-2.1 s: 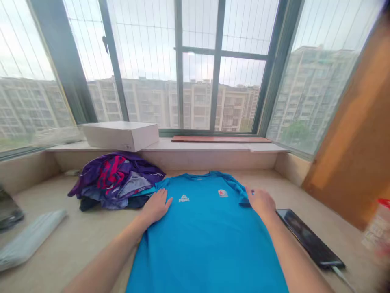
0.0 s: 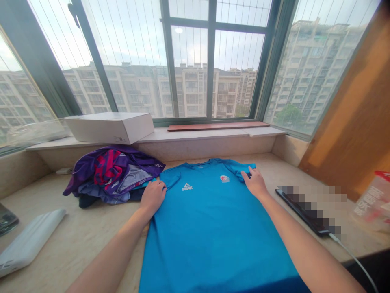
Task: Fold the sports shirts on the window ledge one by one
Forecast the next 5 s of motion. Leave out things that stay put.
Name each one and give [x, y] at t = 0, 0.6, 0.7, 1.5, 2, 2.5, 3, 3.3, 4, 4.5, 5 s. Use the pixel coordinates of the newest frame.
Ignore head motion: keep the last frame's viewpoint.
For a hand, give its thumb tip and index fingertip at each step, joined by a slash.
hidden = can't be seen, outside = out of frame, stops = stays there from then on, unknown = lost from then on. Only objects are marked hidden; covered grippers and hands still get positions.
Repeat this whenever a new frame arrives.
left hand: [166, 188]/[167, 190] [166, 189]/[169, 186] [167, 188]/[169, 186] [166, 189]/[169, 185] [176, 191]/[177, 184] [185, 200]/[185, 189] [185, 200]/[184, 188] [185, 201]/[184, 189] [162, 189]/[163, 185] [159, 187]/[156, 190] [169, 181]/[169, 174]
right hand: [243, 171]/[248, 167] [230, 180]/[226, 175] [232, 181]/[230, 174] [253, 171]/[251, 171] [240, 177]/[237, 173] [253, 159]/[256, 158] [240, 156]/[240, 153] [227, 170]/[226, 170] [216, 174]/[219, 170] stops

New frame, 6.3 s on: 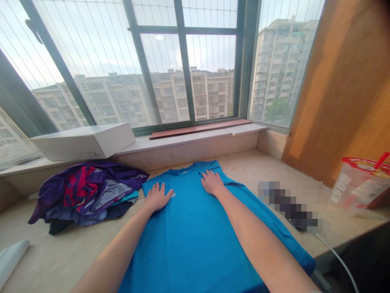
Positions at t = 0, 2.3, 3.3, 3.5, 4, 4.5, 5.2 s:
blue sports shirt: [196, 226] [183, 242] [183, 242] [183, 242] [186, 217] [186, 207] [186, 205]

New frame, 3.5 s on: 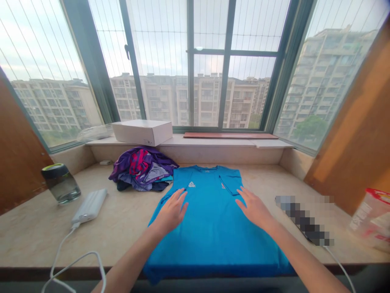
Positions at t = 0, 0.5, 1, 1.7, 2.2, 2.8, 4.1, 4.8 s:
blue sports shirt: [209, 218] [206, 204] [206, 197] [206, 196] [207, 196] [205, 195] [210, 208] [211, 210]
left hand: [187, 202]/[187, 192] [191, 176]/[187, 171] [189, 164]/[191, 163] [189, 164]/[192, 159] [190, 165]/[193, 162] [185, 160]/[187, 162] unknown
right hand: [236, 199]/[237, 190] [218, 176]/[220, 171] [221, 163]/[220, 163] [219, 162]/[217, 162] [225, 175]/[219, 168] [225, 163]/[225, 166] [256, 235]/[245, 229] [241, 183]/[239, 181]

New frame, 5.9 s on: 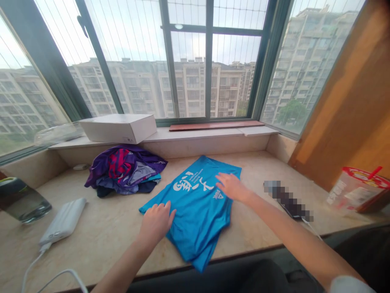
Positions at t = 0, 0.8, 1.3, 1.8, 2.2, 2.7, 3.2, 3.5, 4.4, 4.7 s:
blue sports shirt: [196, 203] [200, 205] [199, 207] [197, 214] [202, 195] [201, 191] [202, 179] stops
left hand: [174, 209]/[171, 205] [178, 264]/[179, 233] [169, 276]/[176, 248] [146, 261]/[157, 240] [174, 175]/[176, 169] [182, 187]/[182, 183] [175, 187]/[179, 183] [174, 190]/[180, 183] [189, 199]/[190, 191] [184, 193]/[189, 192]
right hand: [214, 188]/[214, 179] [232, 269]/[218, 234] [239, 243]/[226, 238] [253, 232]/[244, 232] [220, 165]/[219, 165] [209, 189]/[206, 180] [192, 196]/[191, 191] [196, 191]/[194, 191] [218, 191]/[211, 192] [216, 196]/[211, 189]

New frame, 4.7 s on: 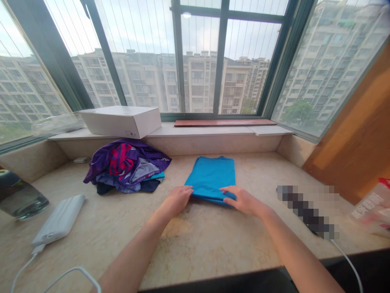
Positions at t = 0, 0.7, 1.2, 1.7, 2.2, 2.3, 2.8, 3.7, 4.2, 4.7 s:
blue sports shirt: [211, 179] [208, 181] [199, 191] [197, 193] [198, 193] [198, 193] [200, 192] [196, 188] [193, 188] [201, 194]
left hand: [189, 195]/[195, 194] [184, 184]/[190, 178] [178, 174]/[178, 170] [182, 185]/[179, 180] [178, 184]/[180, 178] [177, 184]/[179, 180] [180, 177]/[181, 175] [208, 209]/[208, 196] [205, 209]/[207, 193] [196, 189]/[197, 193]
right hand: [225, 201]/[219, 192] [230, 194]/[229, 199] [217, 170]/[220, 161] [212, 185]/[211, 181] [215, 185]/[213, 180] [215, 185]/[213, 182] [222, 180]/[219, 177] [207, 203]/[204, 190] [211, 197]/[206, 195] [208, 200]/[205, 187]

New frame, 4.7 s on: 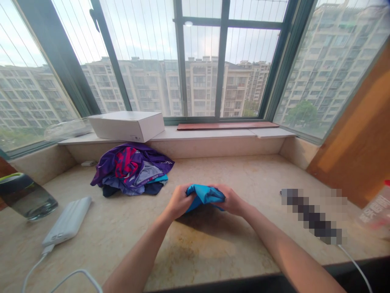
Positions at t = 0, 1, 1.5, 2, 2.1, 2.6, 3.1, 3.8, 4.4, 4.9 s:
blue sports shirt: [204, 196] [217, 199] [209, 190] [211, 191] [211, 190] [208, 191] [208, 191] [209, 192] stops
left hand: [200, 192]/[200, 196] [207, 217]/[210, 197] [198, 201]/[199, 188] [197, 198]/[198, 187] [195, 195]/[198, 187] [192, 184]/[196, 182] [192, 185]/[195, 183] [197, 204]/[200, 191] [197, 202]/[202, 201] [202, 212]/[205, 202]
right hand: [211, 203]/[208, 190] [236, 189]/[237, 186] [221, 214]/[213, 196] [227, 190]/[219, 186] [226, 191]/[220, 188] [217, 205]/[216, 199] [222, 191]/[215, 186] [218, 201]/[214, 196] [217, 209]/[214, 208] [208, 211]/[204, 193]

